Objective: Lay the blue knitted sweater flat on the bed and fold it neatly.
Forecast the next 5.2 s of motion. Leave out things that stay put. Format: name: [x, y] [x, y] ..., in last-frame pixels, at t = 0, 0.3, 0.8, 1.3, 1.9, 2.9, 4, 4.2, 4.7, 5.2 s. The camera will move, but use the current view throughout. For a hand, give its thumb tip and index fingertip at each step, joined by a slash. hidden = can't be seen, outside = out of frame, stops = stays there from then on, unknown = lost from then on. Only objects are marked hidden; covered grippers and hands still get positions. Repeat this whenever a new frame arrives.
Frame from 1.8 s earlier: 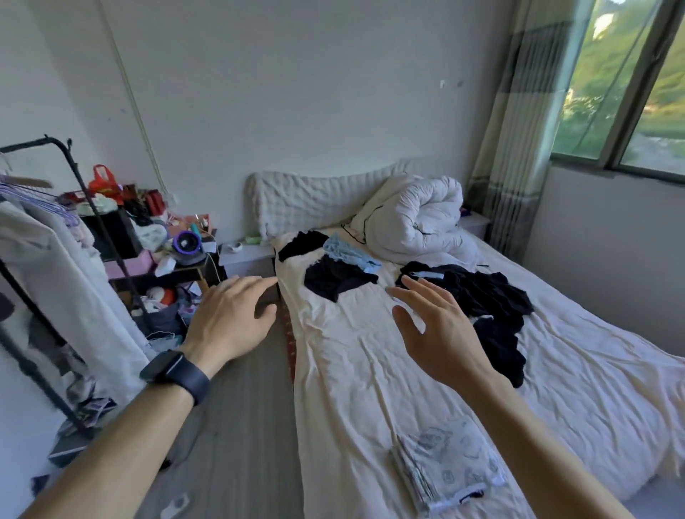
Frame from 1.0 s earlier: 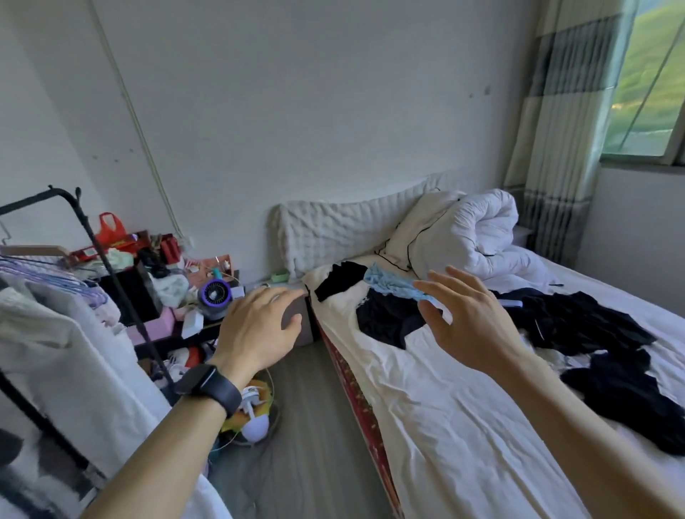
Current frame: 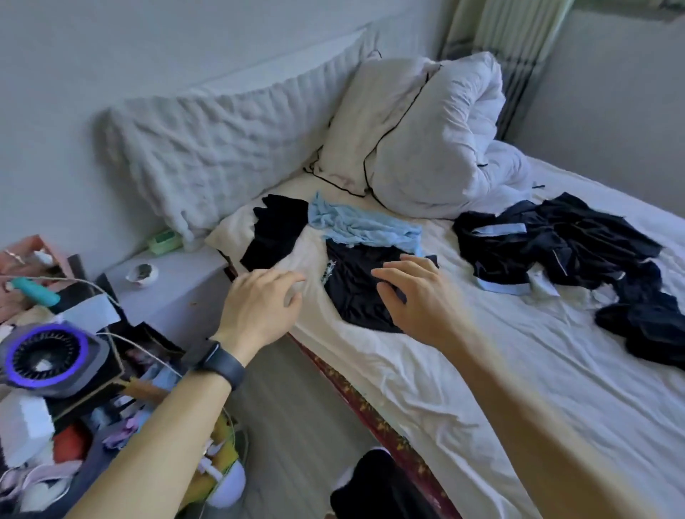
light blue knitted sweater: [364, 227] [364, 227] [364, 227] [364, 227] [353, 218] [559, 219] [508, 225] [511, 200] [537, 167] [543, 140]
left hand: [296, 290]/[301, 275] [312, 259]/[320, 250] [316, 256]/[324, 258] [310, 225]/[315, 223] [317, 209]/[316, 208] [621, 79]/[629, 81] [499, 75]/[503, 87] [568, 11]/[543, 32] outside outside/[501, 3]
right hand: [385, 283]/[377, 275] [365, 276]/[361, 277] [354, 266]/[352, 266] [356, 227]/[363, 225] [371, 203]/[372, 205] [658, 155]/[678, 155] outside/[665, 151] [670, 125]/outside outside outside

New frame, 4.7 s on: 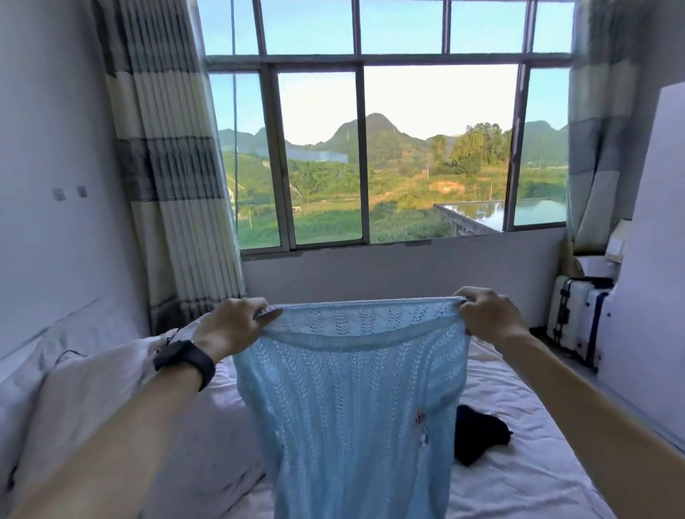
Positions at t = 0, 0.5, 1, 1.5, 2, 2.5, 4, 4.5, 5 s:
light blue knitted sweater: [359, 423] [349, 402] [347, 423] [334, 446] outside outside outside outside outside
left hand: [280, 306]/[258, 324] [263, 313]/[251, 330] [255, 321]/[237, 335] [232, 360]/[213, 381] outside outside outside outside outside
right hand: [463, 307]/[450, 309] [449, 321]/[454, 312] [437, 304]/[447, 316] [458, 341]/[467, 349] [570, 479]/[585, 493] outside outside outside outside

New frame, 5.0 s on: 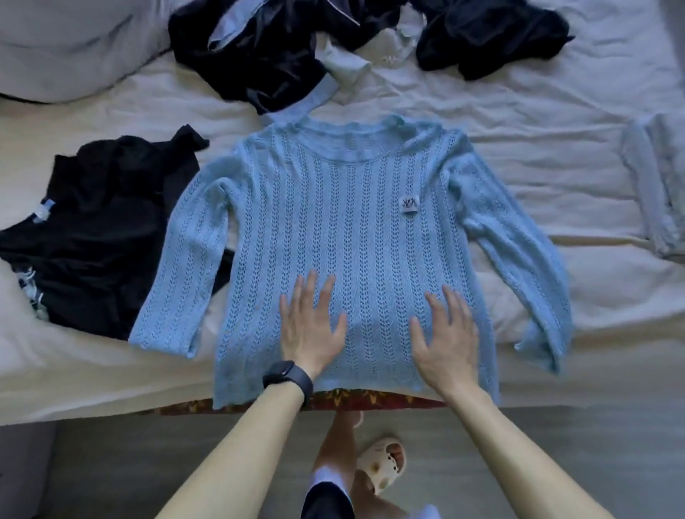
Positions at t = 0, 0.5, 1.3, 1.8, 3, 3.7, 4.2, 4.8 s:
light blue knitted sweater: [351, 257] [351, 257] [386, 210] [455, 234] [532, 155] [569, 143] [520, 155] [382, 228]
left hand: [345, 314]/[331, 278] [372, 296]/[366, 271] [478, 159]/[474, 144] [489, 133]/[483, 132] [626, 198]/[605, 188] [635, 186]/[621, 175] [655, 185]/[635, 165] [387, 188]/[404, 188]
right hand: [415, 319]/[428, 296] [482, 271]/[501, 265] [684, 195]/[682, 189] outside outside outside outside [476, 225]/[480, 222]

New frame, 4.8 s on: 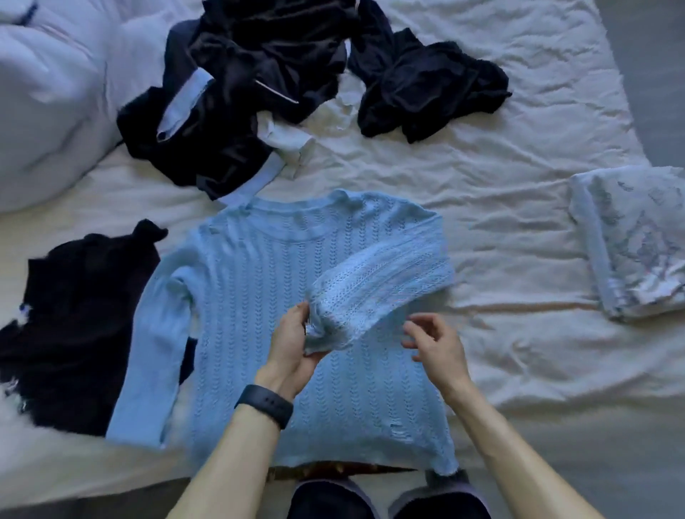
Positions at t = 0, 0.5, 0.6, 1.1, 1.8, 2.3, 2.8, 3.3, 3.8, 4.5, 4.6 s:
light blue knitted sweater: [316, 332] [300, 330] [303, 325] [306, 323] [332, 301] [329, 300] [330, 305] [297, 302] [286, 302] stops
left hand: [311, 303]/[328, 300] [230, 364]/[214, 368] [215, 363]/[206, 357] [294, 287]/[280, 266] [391, 197]/[376, 201] [402, 202]/[390, 203] [370, 221]/[371, 205] [245, 212]/[235, 206] [280, 266]/[271, 241] [228, 362]/[208, 348] [200, 364]/[183, 372]
right hand: [403, 326]/[407, 322] [362, 344]/[372, 351] [372, 337]/[377, 343] [395, 286]/[389, 299] [401, 283]/[396, 288] [405, 277]/[399, 286] [379, 287]/[384, 308] [348, 198]/[352, 192] [326, 247]/[342, 227] [280, 331]/[295, 300] [274, 336]/[293, 331]

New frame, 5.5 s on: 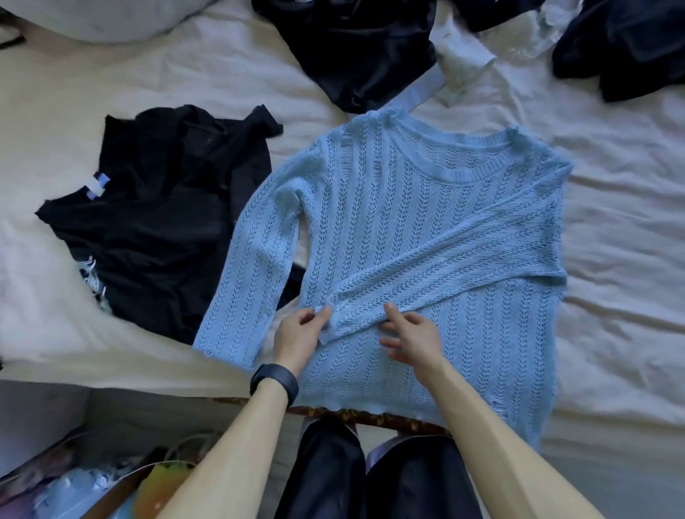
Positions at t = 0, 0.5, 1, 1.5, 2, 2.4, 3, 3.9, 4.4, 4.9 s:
light blue knitted sweater: [423, 268] [422, 269] [426, 267] [426, 267] [428, 275] [364, 270] [337, 241] [431, 290] [426, 286] [424, 283]
left hand: [330, 304]/[322, 326] [309, 309]/[297, 297] [372, 320]/[368, 285] [378, 328]/[365, 288] [233, 332]/[220, 335] [93, 257]/[116, 241] [53, 188]/[53, 189] [350, 266]/[346, 245] [318, 225]/[318, 205] [302, 231]/[301, 219]
right hand: [387, 303]/[389, 323] [381, 321]/[393, 326] [411, 259]/[436, 225] [392, 293]/[402, 257] [304, 307]/[325, 270] [253, 204]/[277, 197] [233, 194]/[256, 181] [523, 333]/[500, 352] [537, 367]/[532, 368] [542, 382]/[543, 384]

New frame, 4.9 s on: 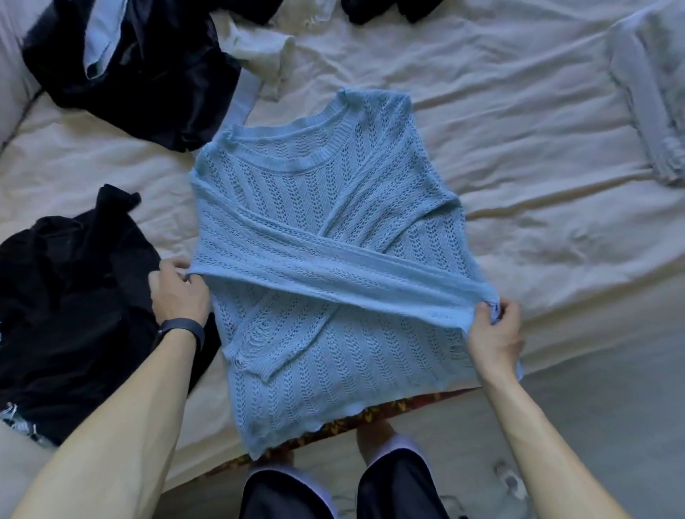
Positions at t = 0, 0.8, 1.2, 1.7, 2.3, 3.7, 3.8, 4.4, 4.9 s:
light blue knitted sweater: [337, 268] [321, 262] [326, 256] [333, 262] [333, 262] [343, 281] [347, 287] [354, 343] [371, 399]
left hand: [190, 279]/[186, 269] [192, 266]/[208, 272] [192, 261]/[206, 274] [196, 183]/[186, 192] [318, 286]/[303, 241] [281, 463]/[277, 462] [270, 472]/[271, 472] outside outside
right hand: [481, 306]/[485, 307] [194, 199]/[212, 192] [177, 191]/[186, 187] [281, 232]/[280, 222] [353, 298]/[365, 264] [509, 390]/[511, 388] [518, 399]/[524, 394] [618, 450]/[656, 463] [642, 510]/[631, 482]

